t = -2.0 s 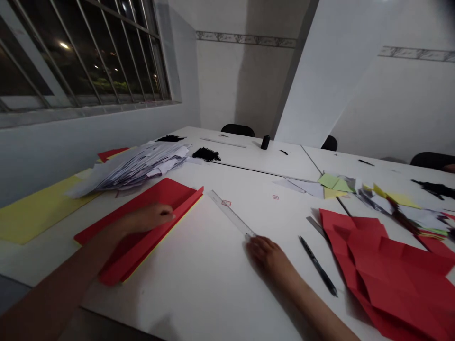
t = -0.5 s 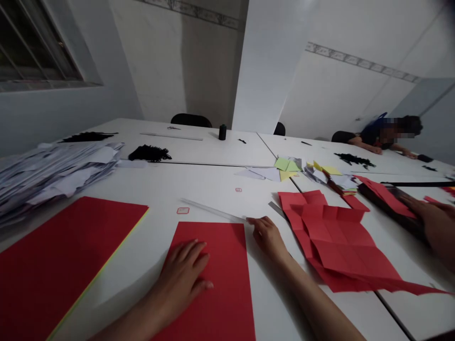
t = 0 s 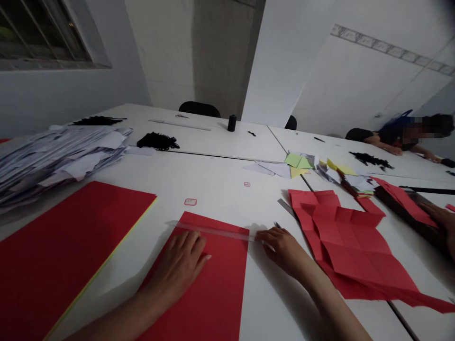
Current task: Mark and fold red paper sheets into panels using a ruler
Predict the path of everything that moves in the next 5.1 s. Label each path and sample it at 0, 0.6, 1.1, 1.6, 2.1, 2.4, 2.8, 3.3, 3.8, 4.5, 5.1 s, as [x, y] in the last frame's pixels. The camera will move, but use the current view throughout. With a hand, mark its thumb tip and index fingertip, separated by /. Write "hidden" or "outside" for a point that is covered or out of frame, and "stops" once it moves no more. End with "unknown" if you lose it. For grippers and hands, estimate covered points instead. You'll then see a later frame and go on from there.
red paper sheet: [203, 277] [202, 292] stops
clear plastic ruler: [223, 234] [238, 237] [238, 237] [237, 236] [237, 237] [235, 232] stops
black pen: [278, 226] [286, 229] [299, 228] [263, 243] [265, 241] [267, 237] [268, 234] [268, 239] [269, 239] [230, 202] [229, 205]
left hand: [206, 251]/[203, 248] [212, 251]/[209, 229] [211, 258]/[208, 231] [212, 258]/[208, 228] [211, 259]/[207, 227] [212, 256]/[206, 224] [212, 253]/[206, 223] [212, 258]/[210, 230] stops
right hand: [268, 245]/[255, 241] [289, 234]/[285, 226] [290, 220]/[290, 216] [261, 243]/[253, 236] [266, 243]/[257, 234] [266, 242]/[259, 230] [266, 239]/[260, 228] [266, 241]/[260, 233] [265, 241]/[260, 232] [217, 205]/[218, 207] [214, 211]/[224, 214]

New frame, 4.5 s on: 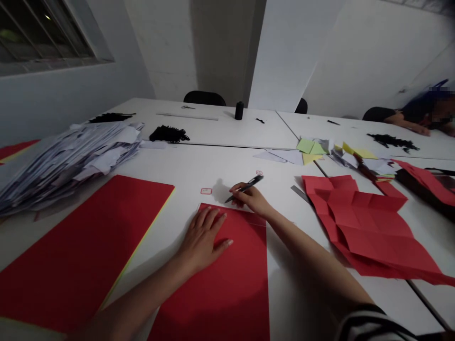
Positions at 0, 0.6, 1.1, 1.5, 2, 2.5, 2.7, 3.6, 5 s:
clear plastic ruler: [252, 217] [252, 217] [252, 217] [252, 217] [252, 217] [252, 217] [252, 217] [252, 217] [285, 227]
black pen: [245, 188] [243, 191] [243, 191] [244, 190] [244, 190] [243, 191] [242, 191] [283, 177] [292, 233]
right hand: [232, 191]/[232, 193] [228, 197]/[238, 200] [229, 197]/[238, 199] [230, 196]/[237, 199] [230, 196]/[238, 199] [228, 197]/[237, 200] [228, 197]/[237, 200] [258, 170]/[252, 171] [281, 229]/[271, 221]

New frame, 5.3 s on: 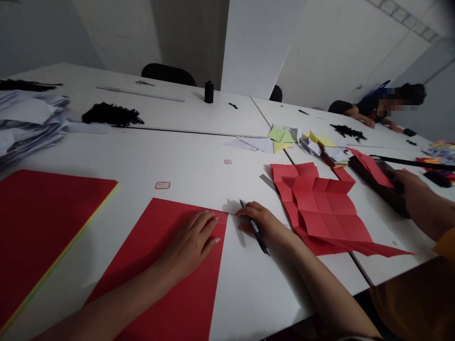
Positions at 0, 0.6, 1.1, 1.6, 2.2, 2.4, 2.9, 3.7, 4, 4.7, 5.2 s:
black pen: [255, 227] [254, 227] [255, 228] [255, 229] [254, 228] [254, 227] [254, 227] [218, 188] [219, 191] stops
right hand: [244, 225]/[235, 217] [243, 225]/[236, 217] [243, 224]/[235, 217] [244, 225]/[235, 218] [242, 225]/[235, 217] [243, 226]/[234, 216] [242, 225]/[235, 217] [196, 198]/[206, 201] [199, 200]/[210, 204] stops

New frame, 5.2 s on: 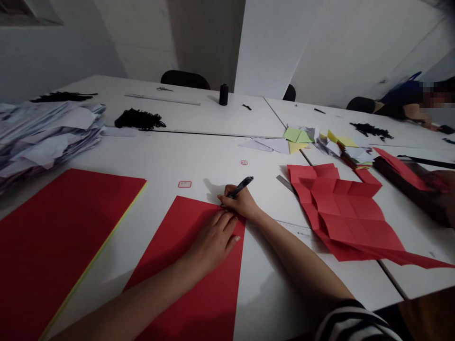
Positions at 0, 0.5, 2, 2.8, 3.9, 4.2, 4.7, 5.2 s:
red paper sheet: [196, 266] [196, 266] [229, 284] [214, 275] stops
clear plastic ruler: [267, 223] [267, 223] [237, 197] [226, 226] stops
black pen: [237, 189] [282, 170] [259, 223] [246, 253] stops
left hand: [235, 234]/[239, 221] [235, 234]/[239, 221] [218, 247]/[214, 224] [203, 235]/[201, 216] stops
right hand: [219, 198]/[229, 202] [255, 166]/[258, 170] [261, 210]/[254, 202] [240, 232]/[231, 237] stops

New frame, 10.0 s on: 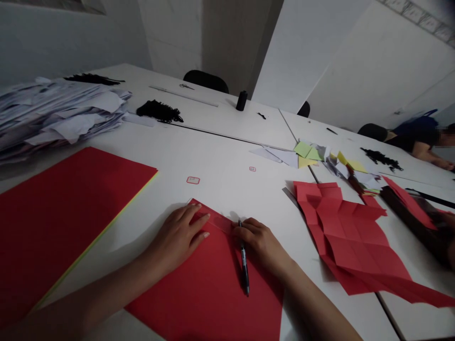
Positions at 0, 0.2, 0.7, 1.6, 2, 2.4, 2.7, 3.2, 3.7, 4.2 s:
black pen: [244, 258] [244, 259] [244, 258] [244, 258] [244, 257] [249, 199] [240, 198] [238, 199] [239, 199] [272, 184]
right hand: [243, 237]/[233, 239] [243, 237]/[232, 238] [243, 237]/[232, 239] [243, 237]/[232, 237] [243, 237]/[232, 239] [227, 207]/[226, 208] [217, 206]/[225, 207] [219, 208]/[226, 210] [220, 207]/[228, 210] [247, 186]/[252, 193]

